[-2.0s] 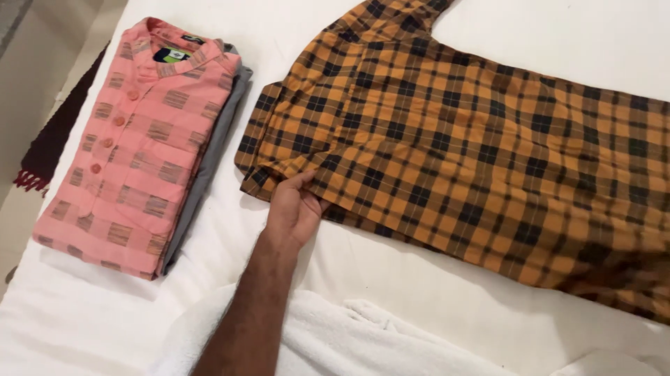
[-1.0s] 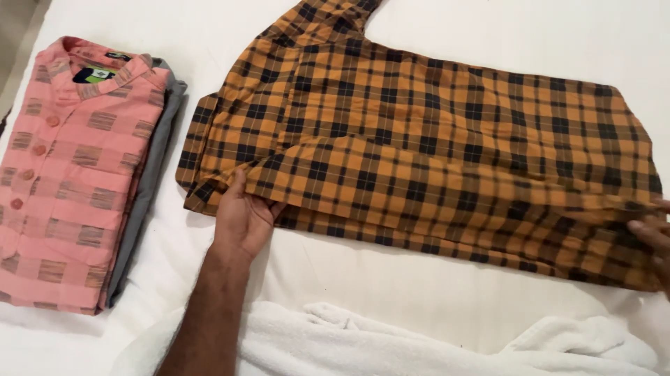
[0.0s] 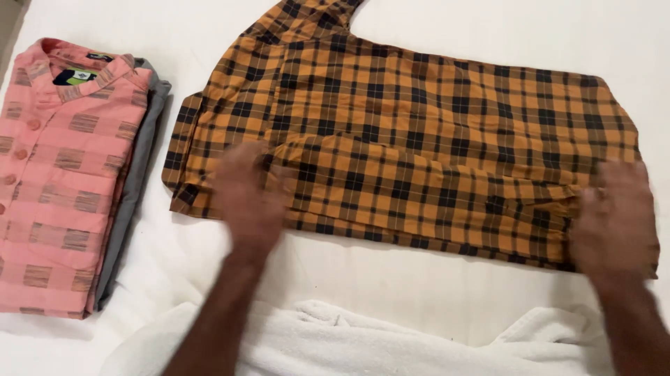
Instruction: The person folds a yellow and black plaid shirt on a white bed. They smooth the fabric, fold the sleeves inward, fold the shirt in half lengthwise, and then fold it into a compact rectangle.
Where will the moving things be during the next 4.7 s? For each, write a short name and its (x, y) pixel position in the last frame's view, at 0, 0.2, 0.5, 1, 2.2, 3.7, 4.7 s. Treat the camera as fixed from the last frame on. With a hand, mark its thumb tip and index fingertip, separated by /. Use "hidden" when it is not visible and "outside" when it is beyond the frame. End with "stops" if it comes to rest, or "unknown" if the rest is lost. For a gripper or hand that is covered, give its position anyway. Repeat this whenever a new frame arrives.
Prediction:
yellow and black plaid shirt: (410, 159) (408, 149) (412, 160) (402, 148) (414, 151) (421, 165) (404, 175)
left hand: (289, 170)/(267, 148) (325, 185)/(317, 143) (289, 173)/(278, 143) (283, 57)/(273, 30) (265, 9)/outside (233, 89)/(233, 92) (332, 10)/(335, 12)
right hand: (585, 193)/(604, 168) (536, 191)/(568, 162) (587, 188)/(607, 183) (532, 109)/(547, 80) (626, 72)/(634, 53) (634, 181)/(635, 176) (582, 196)/(581, 184)

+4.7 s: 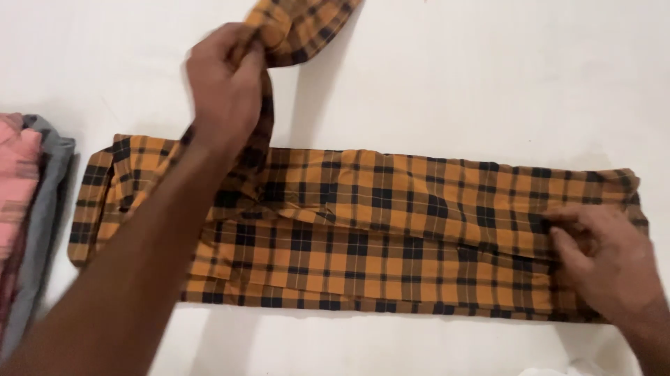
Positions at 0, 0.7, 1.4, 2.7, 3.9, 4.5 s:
left hand: (254, 43)/(258, 45) (175, 160)/(166, 133) (191, 139)/(189, 101) (153, 169)/(150, 155) (202, 182)/(194, 138) (190, 182)/(175, 135)
right hand: (558, 235)/(556, 221) (515, 209)/(531, 172) (536, 179)/(585, 149) (601, 185)/(608, 184) (546, 188)/(569, 154) (588, 190)/(635, 168)

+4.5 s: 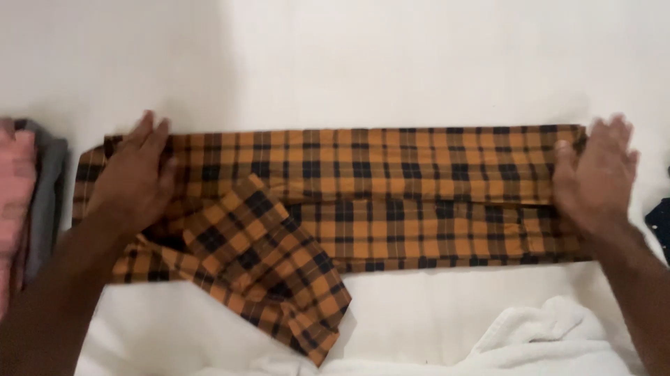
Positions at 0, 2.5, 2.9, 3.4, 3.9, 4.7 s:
yellow and black plaid shirt: (345, 201) (331, 200) (327, 202) (321, 202) (321, 202) (329, 201)
left hand: (174, 161)/(154, 115) (173, 232)/(171, 229) (180, 227)/(171, 225) (182, 217)/(187, 215) (176, 192)/(177, 187) (207, 152)/(205, 142)
right hand: (563, 143)/(607, 118) (518, 191)/(532, 174) (488, 183)/(515, 152) unknown

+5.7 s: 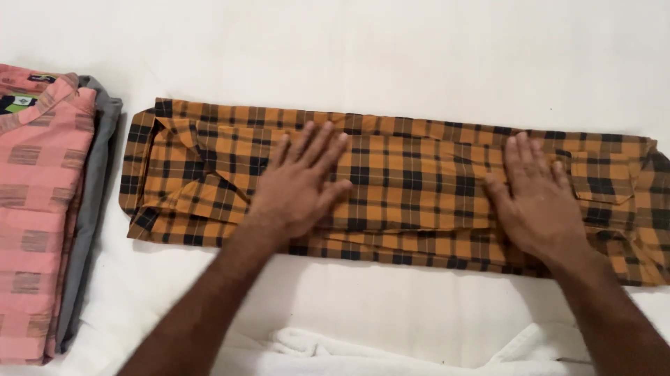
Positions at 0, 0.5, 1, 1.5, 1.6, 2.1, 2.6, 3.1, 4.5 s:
yellow and black plaid shirt: (393, 190) (392, 196) (392, 194) (396, 191) (391, 192) (391, 195) (382, 184) (374, 178) (392, 187)
left hand: (349, 185)/(342, 136) (255, 151)/(230, 108) (230, 120)/(172, 85) (234, 126)/(199, 87) (228, 124)/(190, 86) (193, 123)/(156, 92) (192, 124)/(171, 92) (177, 128)/(138, 107) (314, 144)/(309, 107)
right hand: (491, 177)/(515, 139) (570, 169)/(609, 146) (565, 159)/(617, 134) (475, 153)/(498, 119) (498, 151)/(528, 119) (577, 153)/(617, 135) (398, 143)/(409, 106) (370, 133)/(389, 105) (410, 151)/(433, 118)

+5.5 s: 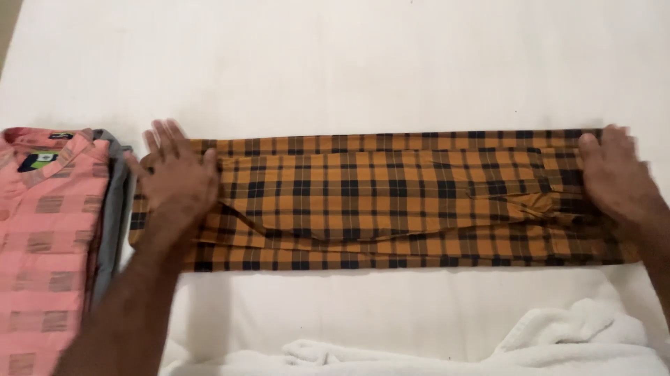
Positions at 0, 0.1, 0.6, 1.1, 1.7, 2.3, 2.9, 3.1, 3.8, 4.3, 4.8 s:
yellow and black plaid shirt: (387, 201) (384, 202) (375, 200) (373, 200) (376, 193) (367, 191) (367, 189) (376, 188) (393, 184) (235, 174) (218, 207)
left hand: (221, 153)/(181, 125) (251, 148)/(221, 121) (266, 189)/(241, 153) (253, 163)/(218, 136) (433, 168)/(400, 136) (431, 168)/(399, 135) (430, 168)/(399, 135) (429, 167)/(398, 134) (424, 156)/(391, 125) (153, 160)/(247, 132) (83, 196)/(154, 163)
right hand: (576, 148)/(595, 149) (559, 150)/(596, 123) (565, 181)/(596, 154) (587, 180)/(642, 176) (605, 184)/(607, 190) (591, 190)/(592, 185) (596, 188)/(598, 174) (616, 185)/(620, 161) unknown

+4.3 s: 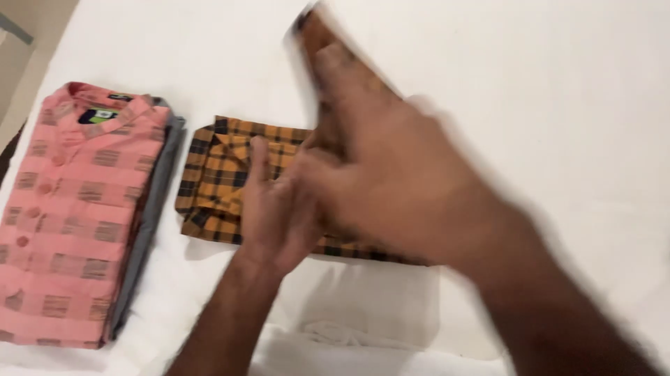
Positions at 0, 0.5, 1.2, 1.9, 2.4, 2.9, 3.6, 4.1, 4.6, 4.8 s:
yellow and black plaid shirt: (335, 167) (287, 194) (307, 193) (361, 215) (431, 244) (431, 245) (428, 244) (427, 247) stops
left hand: (263, 143)/(333, 131) (167, 164)/(233, 145) (227, 188)/(224, 180) (253, 218)/(249, 202) (323, 222)/(316, 199) (326, 233)/(324, 211) (309, 198)/(305, 202) (321, 201)/(313, 207) (312, 198)/(308, 216) (315, 208)/(310, 220)
right hand: (315, 169)/(333, 76) (369, 219)/(381, 192) (411, 194)/(421, 197) (462, 217)/(473, 208) (528, 254)/(531, 259) (512, 259)/(525, 262) (536, 231)/(540, 238) (524, 238)/(535, 239) (534, 227)/(533, 235) (527, 232)/(526, 238)

